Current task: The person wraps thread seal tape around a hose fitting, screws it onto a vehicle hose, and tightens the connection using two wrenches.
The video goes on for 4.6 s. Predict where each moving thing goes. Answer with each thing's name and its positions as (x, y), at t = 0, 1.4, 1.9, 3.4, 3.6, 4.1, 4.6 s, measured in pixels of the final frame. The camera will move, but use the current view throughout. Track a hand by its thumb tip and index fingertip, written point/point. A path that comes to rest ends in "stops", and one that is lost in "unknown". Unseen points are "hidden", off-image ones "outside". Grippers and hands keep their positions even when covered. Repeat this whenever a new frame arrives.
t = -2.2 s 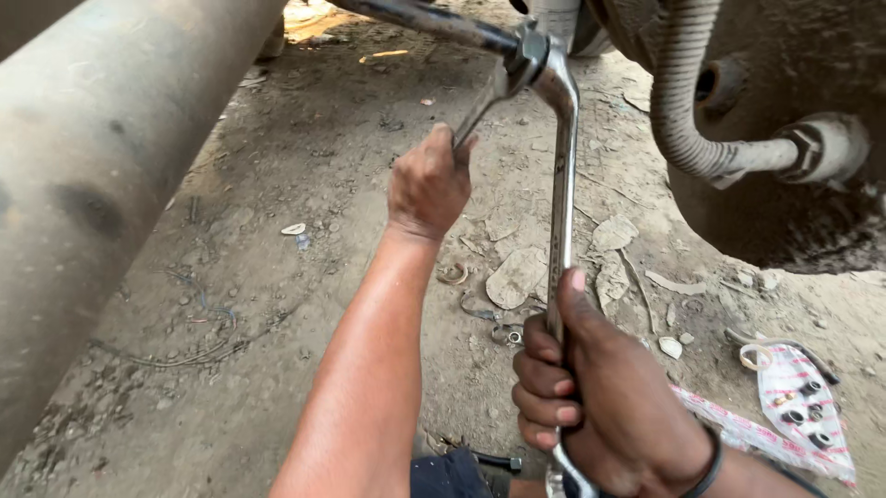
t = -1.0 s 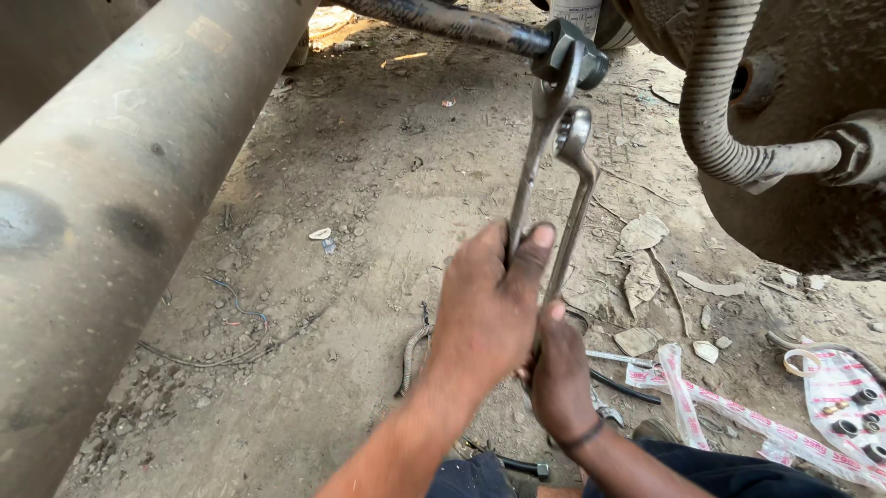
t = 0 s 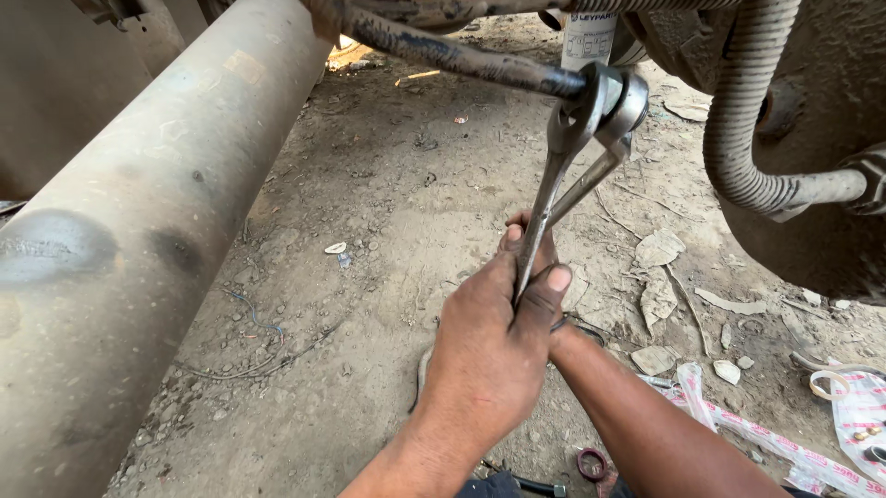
steel open-end wrench: (541, 210) (544, 216) (547, 190) (544, 170) (536, 166) (541, 143) (527, 162)
long offset ring wrench: (579, 191) (573, 195) (584, 183) (593, 236) (587, 244) (597, 249) (626, 281)
vehicle hose with threaded hex fitting: (570, 86) (561, 93) (557, 61) hidden hidden hidden (544, 65)
left hand: (564, 270)/(552, 299) (555, 257)/(541, 249) (563, 263)/(547, 281) (556, 222)/(538, 232) (548, 212)/(528, 218) (549, 179)/(533, 182) (528, 209)/(522, 221)
right hand: (513, 226)/(513, 221) (531, 237)/(505, 247) (540, 232)/(517, 242) (609, 262)/(579, 335) (608, 261)/(581, 343) (619, 264)/(591, 352) (647, 303)/(624, 395)

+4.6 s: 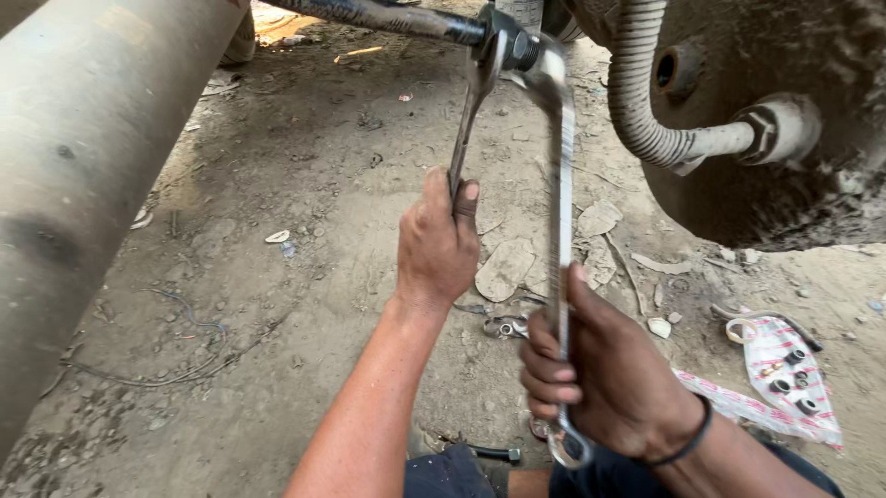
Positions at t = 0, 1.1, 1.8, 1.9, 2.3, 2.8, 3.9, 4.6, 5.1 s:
steel open-end wrench: (464, 136) (477, 161) (459, 177) (459, 188) (464, 188) (474, 187) (489, 178) (479, 175) (474, 164)
long offset ring wrench: (562, 249) (507, 139) (496, 148) (491, 150) (487, 155) (490, 164) (514, 151) stops
vehicle hose with threaded hex fitting: (473, 33) (480, 34) (474, 61) (476, 66) (466, 77) (471, 83) (489, 50) (487, 45) (485, 31)
left hand: (468, 183)/(463, 196) (495, 218)/(483, 248) (479, 224)/(464, 252) (480, 236)/(459, 263) (478, 227)/(466, 240) (489, 226)/(477, 219) (507, 212)/(496, 245) (497, 211)/(492, 248) (487, 212)/(475, 229)
right hand: (582, 269)/(563, 357) (459, 176)/(454, 175) (445, 174)/(444, 168) (446, 172)/(446, 166) (447, 175)/(446, 174) (443, 198)/(445, 202) (459, 208)/(457, 212) (445, 192)/(464, 220) (459, 207)/(452, 230)

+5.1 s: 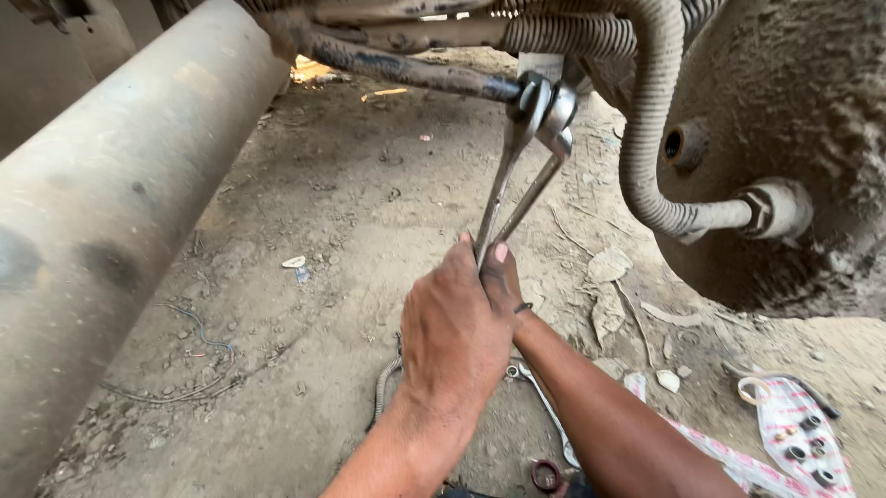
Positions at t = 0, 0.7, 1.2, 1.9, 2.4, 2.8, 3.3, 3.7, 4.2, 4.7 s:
steel open-end wrench: (491, 210) (489, 205) (488, 192) (484, 195) (492, 216) (452, 269) (460, 363) (463, 402) (465, 432) (461, 445)
long offset ring wrench: (526, 202) (520, 203) (521, 211) (518, 245) (529, 266) (533, 256) (506, 271) (604, 307) (516, 404) (507, 430)
short black hose with metal end fittings: outside outside outside outside outside outside outside outside outside (486, 425)
vehicle hose with threaded hex fitting: (508, 90) (503, 89) (504, 77) (496, 80) (500, 97) hidden hidden hidden (417, 94) (417, 94)
left hand: (501, 257)/(489, 271) (498, 255)/(486, 272) (498, 243)/(483, 265) (495, 235)/(483, 260) (502, 262)/(486, 290) (463, 313)/(467, 336) (473, 377)/(478, 388) (497, 416)/(489, 427) (465, 458)/(461, 449) outside
right hand: (473, 247)/(464, 268) (454, 279)/(450, 292) (437, 310)/(435, 316) (439, 414)/(444, 406) (466, 413)/(467, 431) (480, 363)/(488, 392) (448, 379)/(459, 408) (481, 379)/(484, 411) (519, 422)/(529, 428) (522, 441)/(525, 435)

